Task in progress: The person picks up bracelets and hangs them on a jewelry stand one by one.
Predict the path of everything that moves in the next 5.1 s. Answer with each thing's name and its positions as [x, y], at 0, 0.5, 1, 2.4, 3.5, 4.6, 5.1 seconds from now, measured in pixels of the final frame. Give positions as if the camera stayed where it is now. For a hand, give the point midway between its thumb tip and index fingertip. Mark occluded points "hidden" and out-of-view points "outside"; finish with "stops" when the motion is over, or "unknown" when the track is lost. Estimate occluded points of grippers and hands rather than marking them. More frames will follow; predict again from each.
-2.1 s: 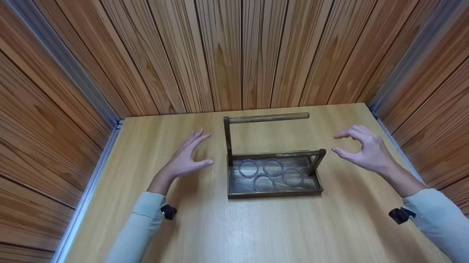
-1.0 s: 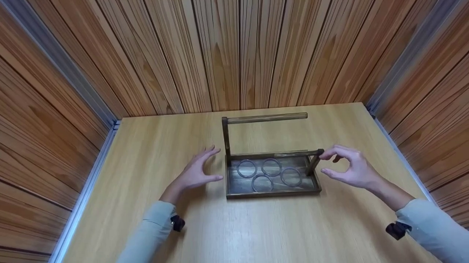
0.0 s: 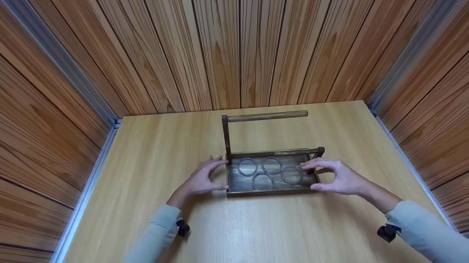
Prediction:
right hand: [309, 179] [304, 179] [297, 178] [284, 174] [279, 169] [274, 168] [273, 171]

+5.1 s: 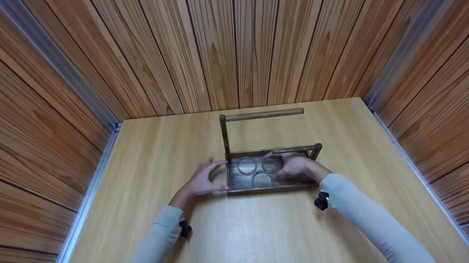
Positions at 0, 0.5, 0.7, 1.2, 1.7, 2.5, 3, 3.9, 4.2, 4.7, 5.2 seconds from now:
translucent pale purple bangle: [272, 164] [273, 167] [273, 167] [272, 168] [272, 169] [272, 169] [273, 169] [278, 173] [279, 176] [282, 179] [283, 181]
right hand: [272, 169] [274, 169] [273, 170] [271, 172] [271, 173] [272, 170] [272, 169] [279, 177] [281, 180] [284, 182] [283, 184]

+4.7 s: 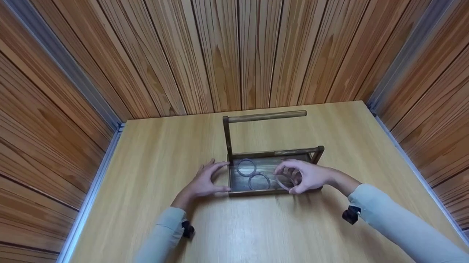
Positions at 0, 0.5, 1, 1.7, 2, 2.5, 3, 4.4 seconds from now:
translucent pale purple bangle: [284, 181] [285, 183] [288, 184] [294, 172] [296, 167] [303, 156] [310, 147] [319, 118]
right hand: [286, 184] [285, 186] [288, 187] [295, 174] [296, 169] [304, 159] [311, 149] [321, 120]

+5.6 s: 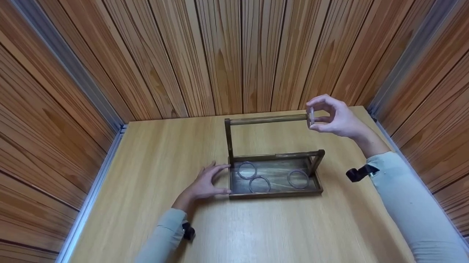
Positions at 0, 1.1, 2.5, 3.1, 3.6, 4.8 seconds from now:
translucent pale purple bangle: [311, 117] [300, 116] [279, 115] [271, 116] [263, 119] [244, 122]
right hand: [311, 118] [300, 118] [281, 117] [271, 118] [264, 120] [245, 124]

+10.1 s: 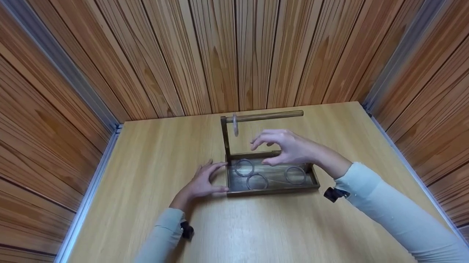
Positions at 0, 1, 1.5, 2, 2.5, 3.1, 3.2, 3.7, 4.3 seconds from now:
right hand: [261, 157] [262, 180] [265, 183] [265, 182] [261, 181] [259, 182] [259, 182] [265, 184] [266, 185]

